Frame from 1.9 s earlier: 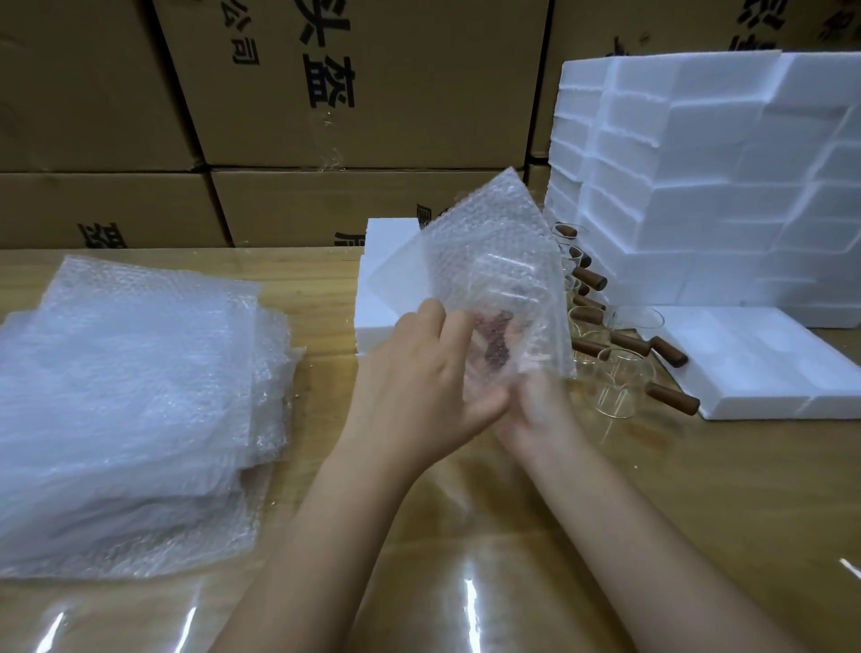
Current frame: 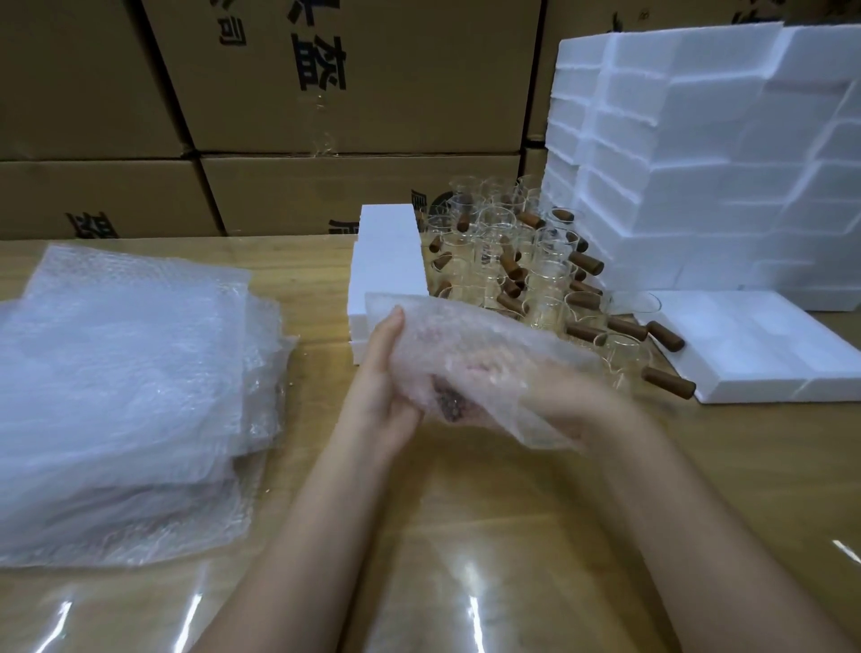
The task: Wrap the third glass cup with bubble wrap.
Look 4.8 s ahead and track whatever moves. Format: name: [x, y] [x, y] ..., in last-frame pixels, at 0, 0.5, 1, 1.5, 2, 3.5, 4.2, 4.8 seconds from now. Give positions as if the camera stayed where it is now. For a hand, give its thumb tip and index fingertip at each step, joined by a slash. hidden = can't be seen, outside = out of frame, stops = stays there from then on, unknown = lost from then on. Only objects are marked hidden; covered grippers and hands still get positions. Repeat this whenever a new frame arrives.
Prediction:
bubble-wrapped glass cup with wooden handle: [455, 366] [442, 387] [426, 381] [448, 393] [442, 399] stops
left hand: [409, 309]/[440, 311] [404, 345]/[450, 343] [408, 348]/[449, 353] [439, 372]/[441, 347] [415, 390]/[426, 364] [418, 369]/[429, 358] [428, 371]/[444, 356] [424, 372]/[446, 359]
right hand: [479, 364]/[450, 348] [418, 347]/[411, 318] [403, 419]/[409, 382] [468, 399]/[436, 402] [447, 371]/[447, 359] [445, 367]/[431, 368] [433, 409]/[423, 402] [451, 369]/[458, 376]

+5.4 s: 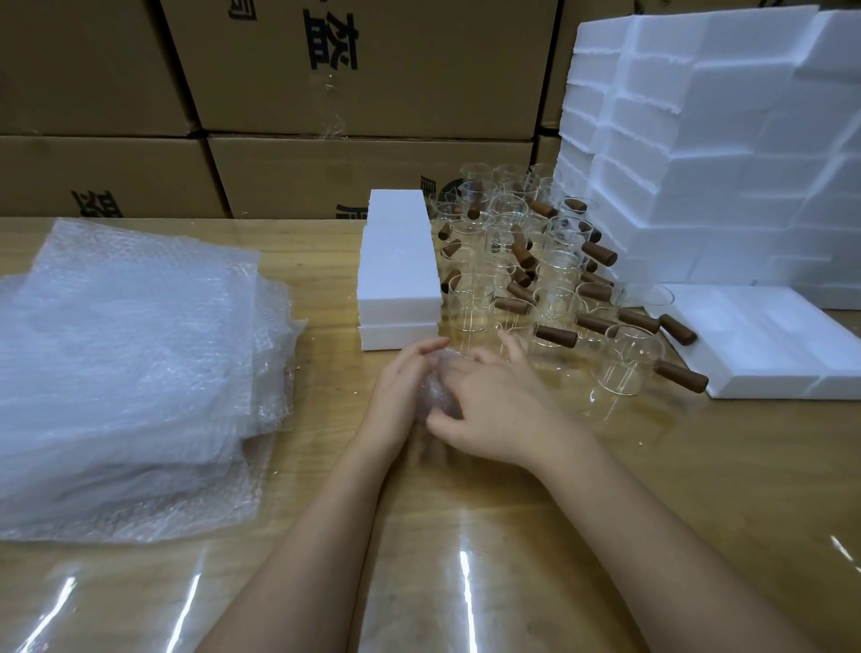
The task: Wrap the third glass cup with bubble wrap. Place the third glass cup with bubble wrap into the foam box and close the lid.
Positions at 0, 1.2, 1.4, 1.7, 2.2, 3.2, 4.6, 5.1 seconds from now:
bubble-wrapped glass cup with wooden handle: [439, 386] [459, 384] [463, 379] [465, 377] [447, 382] [454, 381] [438, 362] [443, 328]
white foam box tray: [716, 36] [716, 36] [716, 36] [716, 36] [716, 36] [716, 36] [595, 79] [485, 348]
left hand: [436, 360]/[455, 341] [469, 404]/[461, 374] [471, 398]/[457, 384] [475, 388]/[454, 393] [452, 407]/[438, 412] [473, 411]/[445, 353] [462, 392]/[430, 325] [469, 354]/[424, 285]
right hand: [427, 405]/[433, 383] [512, 366]/[467, 367] [518, 343]/[481, 348] [472, 384]/[454, 370] [455, 395]/[454, 384] [507, 322]/[482, 322] [613, 158]/[623, 140] [514, 382]/[505, 366]

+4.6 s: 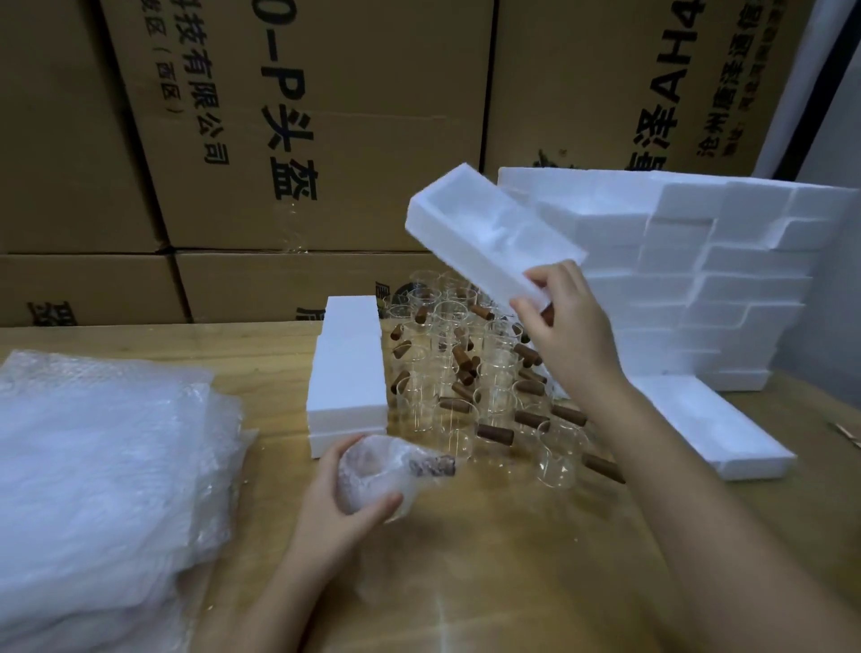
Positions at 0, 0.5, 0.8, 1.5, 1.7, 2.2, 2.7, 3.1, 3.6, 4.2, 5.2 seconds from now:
bubble-wrapped glass cup with wooden handle: [379, 475] [378, 448] [378, 466] [374, 477] [375, 484] [377, 482] [374, 487] [377, 482] [380, 485] stops
white foam box tray: [495, 237] [426, 456] [422, 487] [418, 511] [417, 509] [398, 519] [398, 519] [398, 519] [398, 519] [420, 512] [416, 500]
left hand: [401, 506]/[373, 438] [401, 473]/[360, 410] [396, 489]/[351, 416] [393, 494]/[362, 439] [391, 505]/[360, 441] [324, 479]/[338, 471] [350, 486]/[352, 457] [365, 523]/[375, 513] [365, 531]/[368, 521] [391, 543]/[369, 520] [386, 545]/[364, 450]
right hand: [517, 293]/[524, 278] [454, 488]/[444, 473] [477, 520]/[469, 507] [472, 534]/[465, 523] [470, 534]/[465, 521] [421, 509]/[419, 470] [386, 515]/[393, 466] [371, 501]/[390, 481] [371, 510]/[380, 480] [391, 488]/[380, 465] [593, 247]/[579, 202]

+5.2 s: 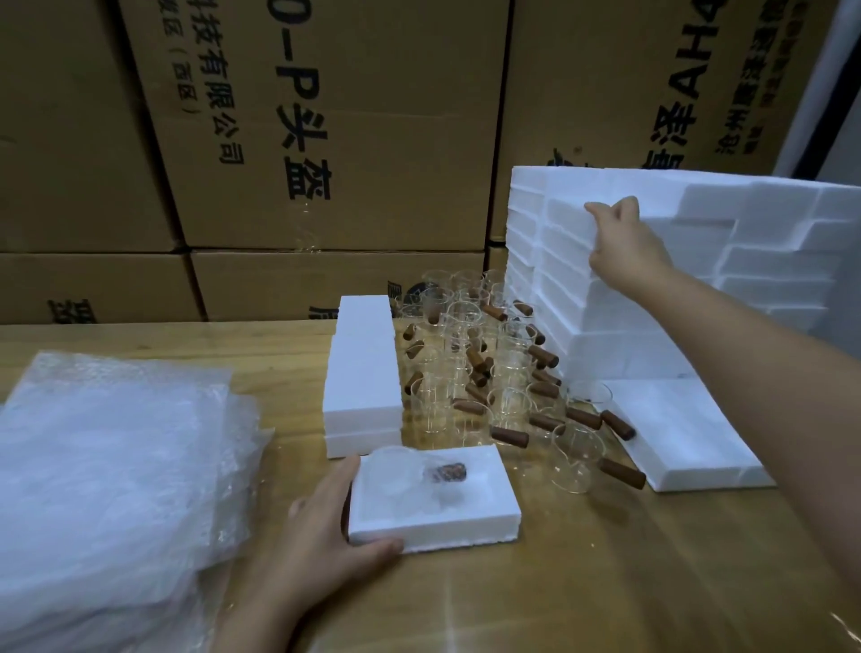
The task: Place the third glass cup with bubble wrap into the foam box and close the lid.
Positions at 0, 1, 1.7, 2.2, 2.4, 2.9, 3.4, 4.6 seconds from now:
white foam box tray: [433, 502] [433, 528] [433, 528] [433, 528] [433, 528] [435, 533] [435, 535] [432, 526]
white foam box lid: [622, 219] [451, 426] [433, 451] [433, 461] stops
left hand: [403, 546]/[381, 452] [315, 446]/[331, 437] [354, 461]/[349, 453] [352, 468]/[352, 463] [356, 465]/[351, 466] [351, 466]/[355, 479] [352, 470]/[358, 480] [368, 454]/[364, 447]
right hand: [610, 249]/[596, 203] [521, 394]/[509, 407] [497, 429]/[497, 399] [495, 453]/[490, 412] [494, 454]/[489, 406] [494, 452]/[480, 428] [494, 453]/[479, 430] [478, 452]/[488, 472]

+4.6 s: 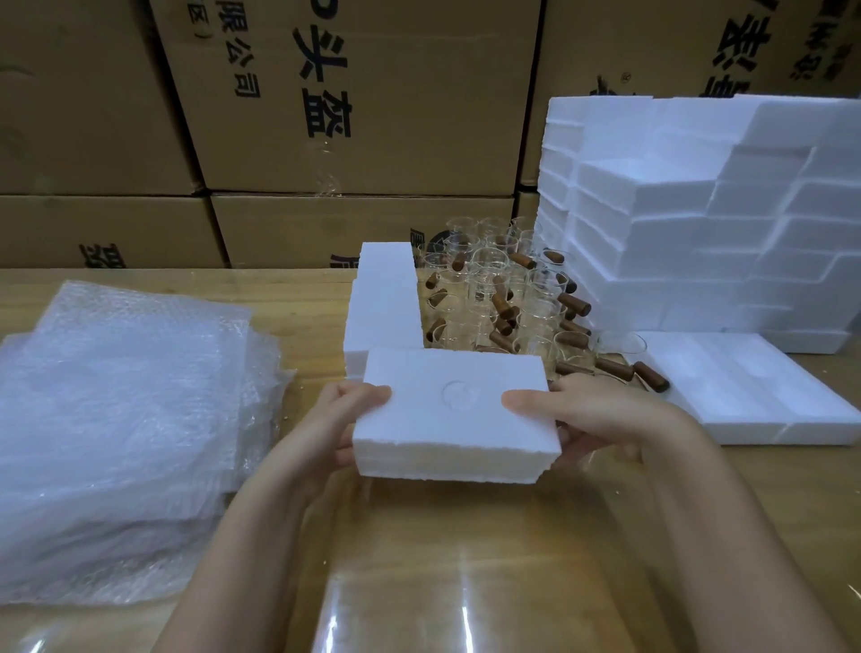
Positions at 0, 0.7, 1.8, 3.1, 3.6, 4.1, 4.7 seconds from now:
white foam box tray: [453, 460] [423, 367] [379, 355] [388, 258] [389, 251] stops
white foam box lid: [456, 407] [412, 329] [378, 319] [387, 221] [386, 214] stops
left hand: [389, 390]/[385, 387] [366, 379]/[349, 357] [360, 410]/[397, 349] [364, 264]/[391, 226] [360, 251]/[388, 221] [359, 247]/[388, 220] [361, 246]/[390, 213]
right hand: [503, 393]/[512, 415] [420, 373]/[472, 342] [417, 376]/[411, 363] [410, 436]/[403, 424] [409, 438]/[400, 436] stops

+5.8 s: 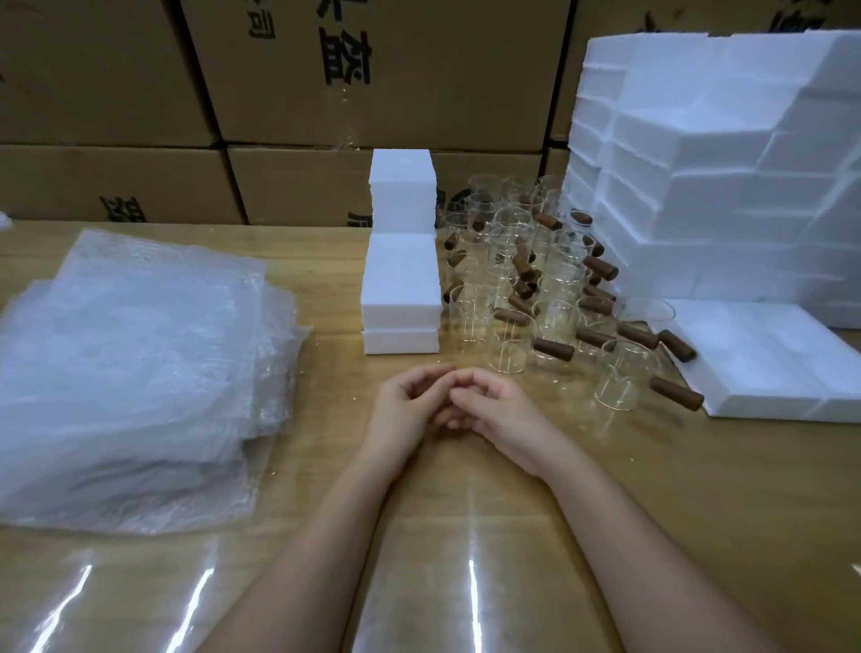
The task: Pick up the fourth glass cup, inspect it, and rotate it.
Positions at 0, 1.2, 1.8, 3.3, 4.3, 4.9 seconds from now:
glass cup with wooden handle: [624, 376] [623, 378] [470, 380] [462, 379] [452, 365] [457, 356]
left hand: [450, 381]/[455, 370] [442, 374]/[448, 379] [464, 381]/[464, 360] [455, 380]/[462, 353] [432, 346]/[422, 328] [488, 374]/[441, 324]
right hand: [448, 396]/[437, 389] [594, 394]/[622, 343] [465, 373]/[477, 350] [498, 352]/[501, 374] [462, 364]/[464, 348] [459, 388]/[469, 331]

